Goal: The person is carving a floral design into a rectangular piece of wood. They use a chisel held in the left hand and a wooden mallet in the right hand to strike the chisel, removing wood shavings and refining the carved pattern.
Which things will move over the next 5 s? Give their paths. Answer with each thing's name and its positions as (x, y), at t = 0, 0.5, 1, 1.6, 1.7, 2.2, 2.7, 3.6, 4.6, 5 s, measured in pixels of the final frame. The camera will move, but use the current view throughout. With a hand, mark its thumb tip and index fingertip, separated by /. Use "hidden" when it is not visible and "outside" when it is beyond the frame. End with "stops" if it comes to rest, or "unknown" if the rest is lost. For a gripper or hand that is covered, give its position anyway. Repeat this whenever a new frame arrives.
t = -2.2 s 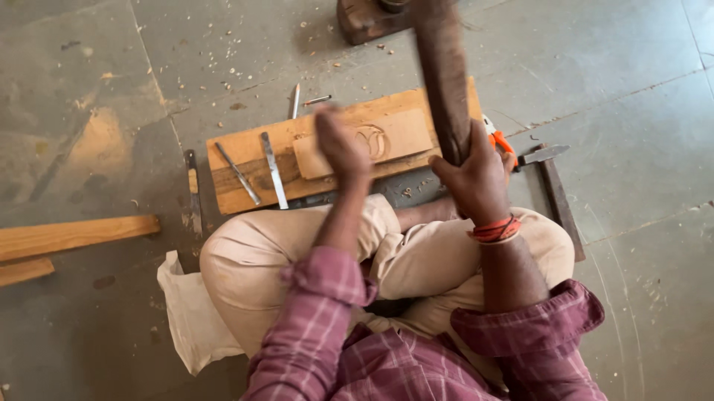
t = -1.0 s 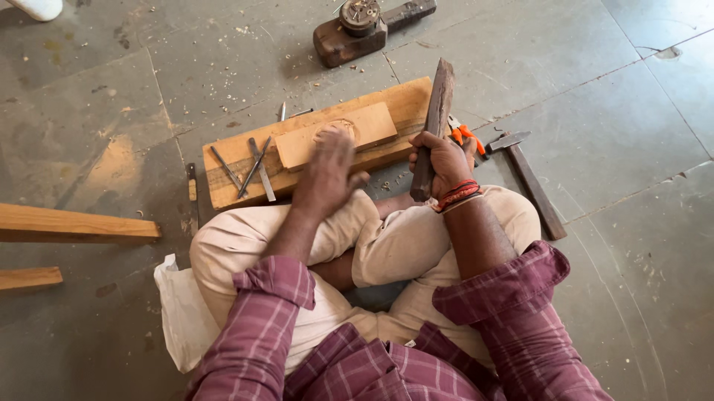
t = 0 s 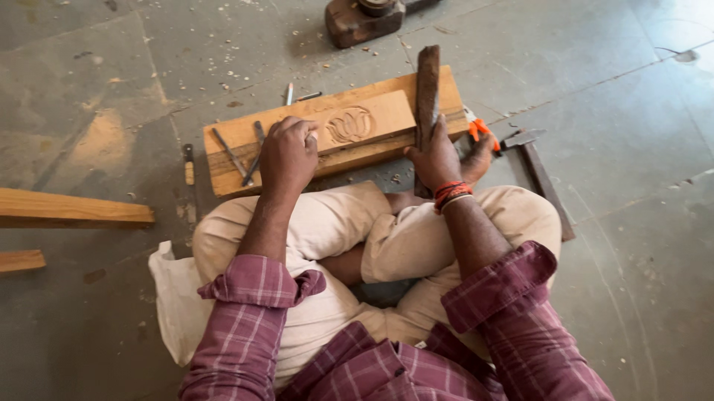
dark wooden stick mallet: (426, 118) (443, 125) (440, 121) (458, 95) (460, 89) (434, 81) (344, 60) (310, 72) (329, 78) (324, 70)
wide flat steel chisel: (261, 136) (261, 136) (261, 136) (281, 135) (280, 123) (330, 90) (326, 93) (328, 100) (337, 104) (337, 100)
left hand: (311, 131)/(310, 122) (254, 144)/(249, 145) (294, 168)/(282, 169) (290, 151)/(288, 148) (297, 135)/(296, 136) (357, 114)/(348, 108) (362, 113)/(354, 107) (364, 113)/(356, 106) (367, 115)/(358, 107) (370, 116)/(361, 111)
right hand: (407, 149)/(445, 113) (428, 147)/(464, 119) (424, 143)/(435, 126) (439, 128)/(460, 95) (440, 123)/(477, 85) (427, 116)/(451, 76) (381, 119)/(393, 61) (356, 100)/(332, 61) (374, 102)/(353, 62) (377, 108)/(360, 66)

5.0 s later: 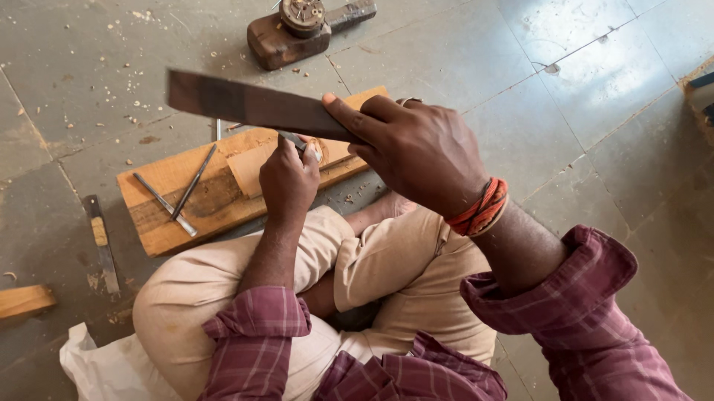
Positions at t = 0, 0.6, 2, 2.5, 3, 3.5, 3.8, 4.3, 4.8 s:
dark wooden stick mallet: (284, 111) (298, 109) (403, 92) (312, 109) (313, 111) (309, 102) (358, 86) (406, 95) (404, 103)
wide flat steel chisel: (299, 144) (295, 143) (288, 138) (295, 143) (299, 144) (296, 140) (305, 146) (313, 159) (288, 189)
left hand: (313, 148)/(302, 143) (311, 149)/(302, 144) (308, 143)/(298, 138) (310, 145)/(301, 140) (311, 148)/(304, 144) (311, 149)/(302, 145) (329, 152)/(320, 144) (328, 149)/(320, 148) (315, 179)/(314, 180)
right hand: (352, 150)/(331, 106) (368, 156)/(352, 109) (400, 157)/(413, 123) (371, 128)/(343, 94) (364, 128)/(341, 88) (368, 138)/(348, 92) (382, 147)/(394, 95) (404, 142)/(415, 108) (405, 145)/(413, 114)

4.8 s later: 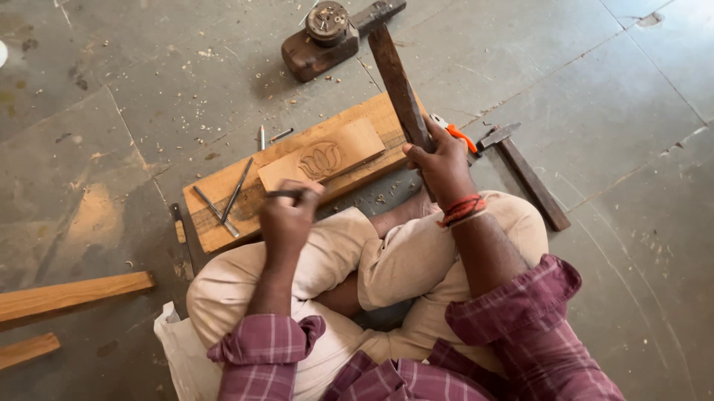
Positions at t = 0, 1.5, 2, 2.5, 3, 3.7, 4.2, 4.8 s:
dark wooden stick mallet: (404, 106) (382, 148) (387, 145) (394, 142) (397, 145) (395, 136) (399, 128) (392, 121)
wide flat steel chisel: (290, 195) (245, 197) (245, 189) (237, 174) (242, 176) (269, 132) (274, 136) (270, 140)
left hand: (313, 186)/(312, 186) (235, 189)/(258, 186) (235, 183)/(254, 174) (246, 170)/(242, 161) (259, 172)/(245, 163) (284, 139)/(279, 130) (289, 145)/(282, 136) (285, 147)/(277, 136)
right hand: (404, 147)/(418, 115) (380, 161)/(405, 133) (391, 157)/(409, 134) (386, 166)/(402, 124) (388, 177)/(405, 129) (400, 191)/(412, 130) (388, 157)/(411, 124) (385, 158)/(405, 106)

